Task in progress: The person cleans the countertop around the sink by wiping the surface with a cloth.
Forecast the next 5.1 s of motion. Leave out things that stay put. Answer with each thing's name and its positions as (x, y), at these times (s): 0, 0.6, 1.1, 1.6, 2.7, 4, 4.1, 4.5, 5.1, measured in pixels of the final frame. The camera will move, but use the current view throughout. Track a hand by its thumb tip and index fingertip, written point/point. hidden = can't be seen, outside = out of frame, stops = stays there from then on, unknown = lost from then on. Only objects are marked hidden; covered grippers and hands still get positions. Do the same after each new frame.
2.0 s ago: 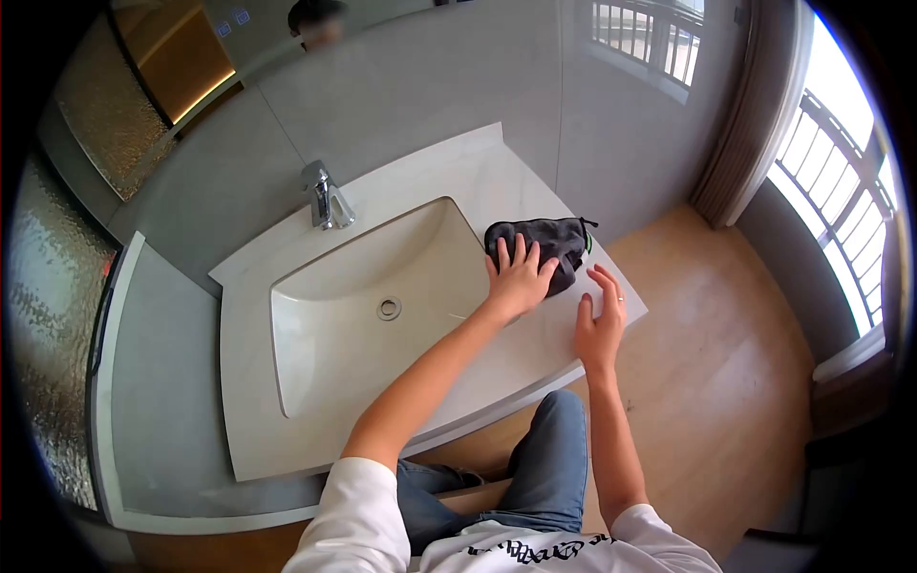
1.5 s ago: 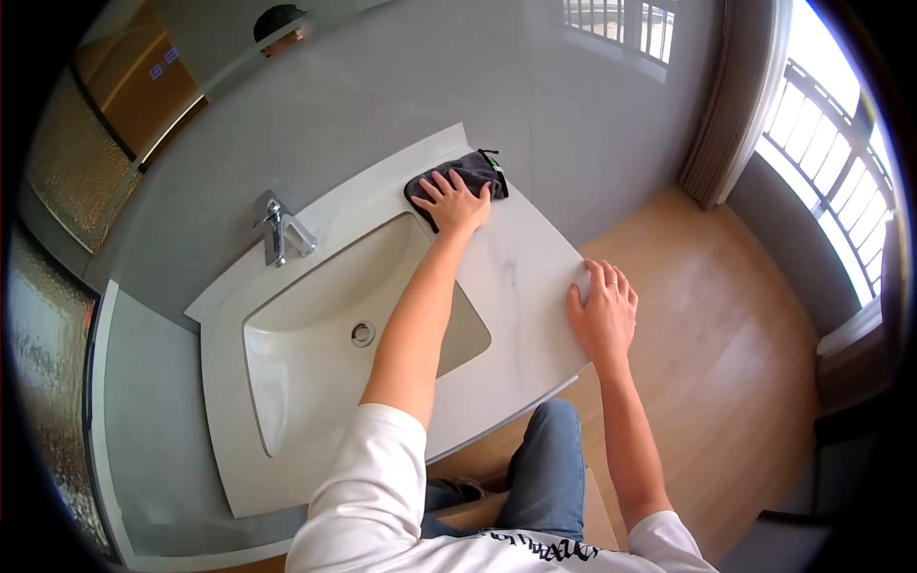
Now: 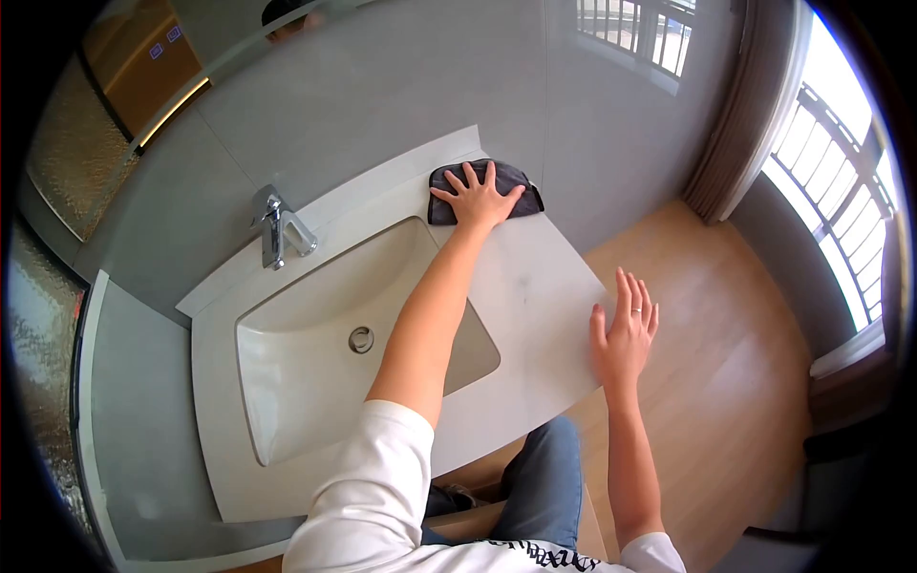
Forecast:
dark gray and green cleaning cloth: (483, 192) (529, 259) (580, 337) (588, 340) (345, 481) (247, 493) (243, 497) (234, 463) (216, 340)
left hand: (520, 189)/(487, 163) (573, 269)/(546, 228) (626, 354)/(610, 303) (631, 368)/(617, 313) (390, 486)/(346, 454) (266, 490)/(239, 466) (263, 497)/(229, 477) (260, 458)/(222, 440) (235, 325)/(209, 326)
right hand: (600, 308)/(623, 272) (619, 311)/(628, 282) (648, 322)/(621, 310) (657, 331)/(629, 315) (590, 288)/(597, 263) (583, 295)/(599, 267) (584, 293)/(601, 265) (584, 299)/(602, 268) (586, 307)/(599, 276)

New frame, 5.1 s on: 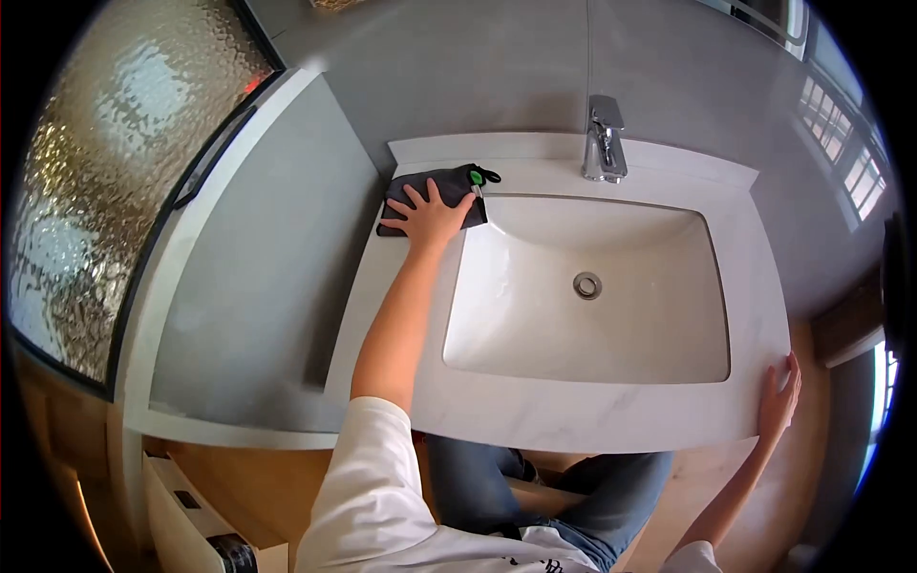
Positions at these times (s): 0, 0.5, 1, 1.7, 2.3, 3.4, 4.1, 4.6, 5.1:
dark gray and green cleaning cloth: (433, 201) (464, 175) (586, 192) (652, 193) (750, 210) (746, 311) (744, 222) (764, 330) (764, 306)
left hand: (472, 198)/(427, 183) (490, 165)/(447, 158) (611, 200)/(584, 180) (659, 206)/(663, 183) (760, 231)/(758, 206) (755, 328)/(748, 282) (761, 238)/(743, 203) (769, 361)/(778, 320) unknown
right hand: (775, 370)/(792, 353) (769, 374)/(787, 356) (769, 373)/(786, 357) (767, 374)/(789, 358) (767, 373)/(790, 358) (785, 368)/(802, 356) (782, 371)/(807, 354) (802, 381)/(820, 368) (797, 356)/(801, 342)

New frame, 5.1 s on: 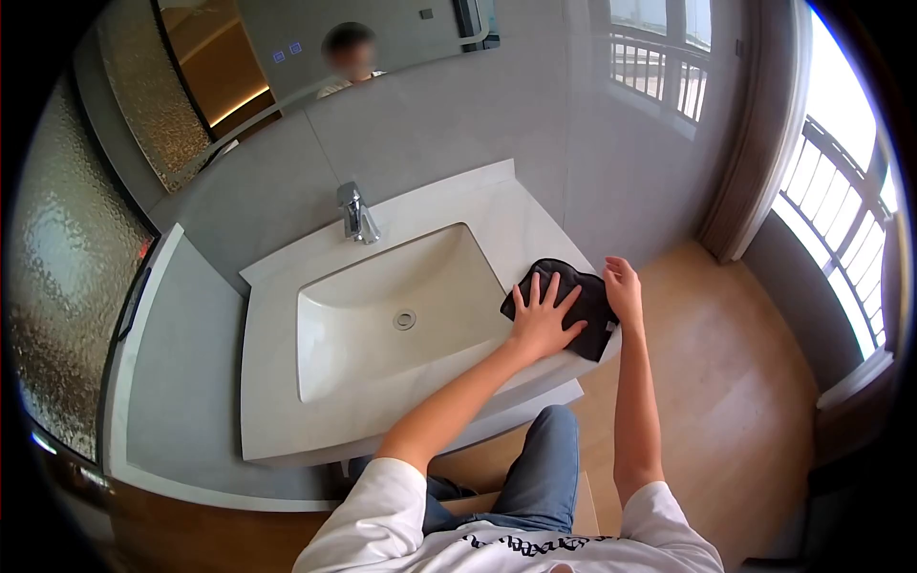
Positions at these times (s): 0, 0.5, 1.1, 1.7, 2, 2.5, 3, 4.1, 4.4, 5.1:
dark gray and green cleaning cloth: (550, 254) (546, 238) (564, 341) (574, 323) (503, 375) (487, 371) (402, 404) (275, 411) (272, 353) (302, 278)
right hand: (606, 270)/(609, 257) (632, 277)/(635, 263) (603, 278)/(600, 275) (598, 291)/(599, 273) (584, 273)/(594, 264) (573, 270)/(597, 272) (579, 270)/(602, 261) (594, 267)/(612, 255) (593, 270)/(612, 260) (588, 273)/(607, 263)

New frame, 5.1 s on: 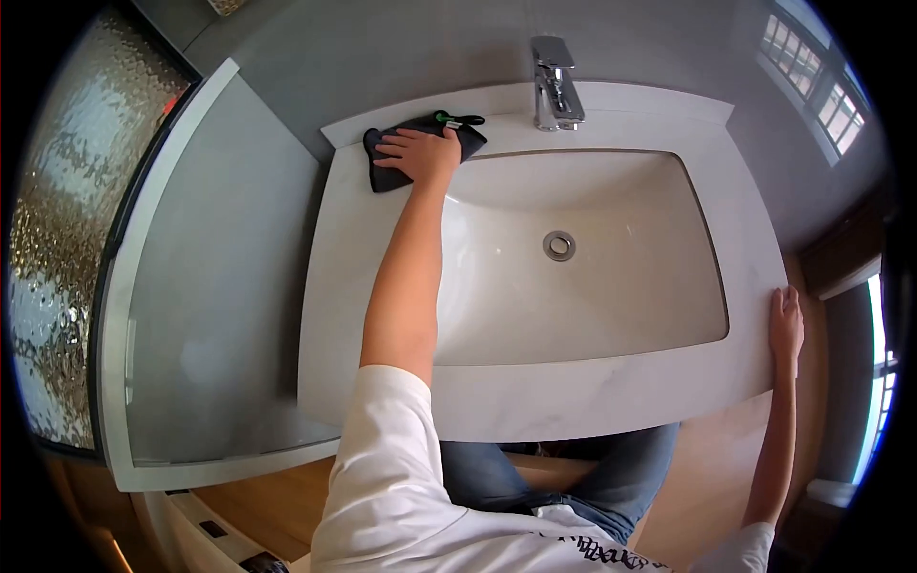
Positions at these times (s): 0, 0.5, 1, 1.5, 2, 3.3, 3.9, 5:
dark gray and green cleaning cloth: (421, 150) (529, 152) (598, 136) (679, 141) (723, 148) hidden hidden (752, 280)
left hand: (443, 129)/(395, 130) (549, 142)/(526, 127) (615, 137)/(606, 118) (697, 144)/(698, 132) (744, 154)/(736, 143) unknown
right hand: (778, 290)/(790, 285) (778, 290)/(790, 287) (780, 292)/(791, 290) (778, 294)/(789, 292) (777, 295)/(787, 293) (777, 293)/(782, 299) (789, 299)/(781, 301) (805, 299)/(804, 283)

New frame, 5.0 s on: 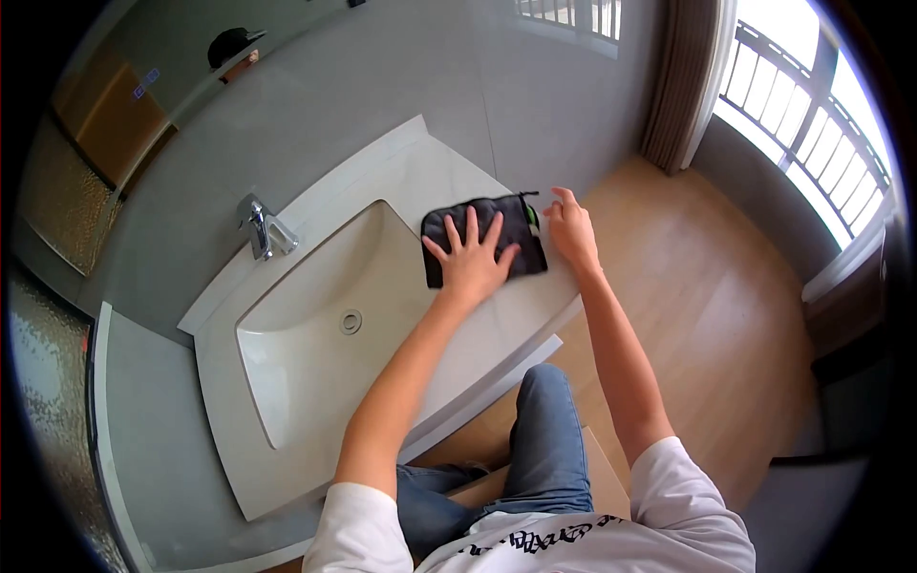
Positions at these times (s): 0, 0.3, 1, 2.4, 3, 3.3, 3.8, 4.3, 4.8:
dark gray and green cleaning cloth: (483, 239) (501, 280) (457, 187) (450, 188) (522, 282) (516, 277) (445, 187) (505, 269) (501, 271)
left hand: (514, 250)/(496, 215) (534, 295)/(519, 253) (489, 178)/(465, 163) (403, 394)/(374, 375) stops
right hand: (559, 204)/(556, 192) (583, 201)/(577, 183) (552, 222)/(553, 196) (407, 198)/(451, 154) (476, 319)/(496, 252) (473, 311)/(488, 246) (404, 204)/(431, 166) (464, 297)/(486, 238) (456, 295)/(482, 236)

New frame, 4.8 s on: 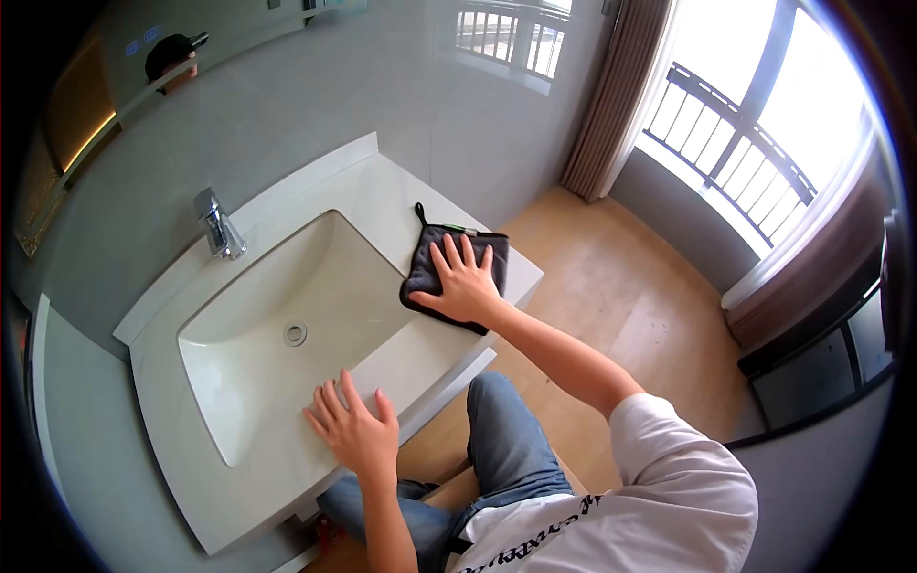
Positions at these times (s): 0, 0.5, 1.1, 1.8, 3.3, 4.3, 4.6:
dark gray and green cleaning cloth: (456, 275) (395, 201) (487, 299) (409, 209) (498, 277) (484, 269) (476, 254)
right hand: (414, 298)/(437, 244) (356, 214)/(386, 181) (459, 333)/(470, 278) (376, 219)/(401, 187) (497, 299)/(492, 281) (467, 272)/(464, 242) (452, 263)/(465, 226)

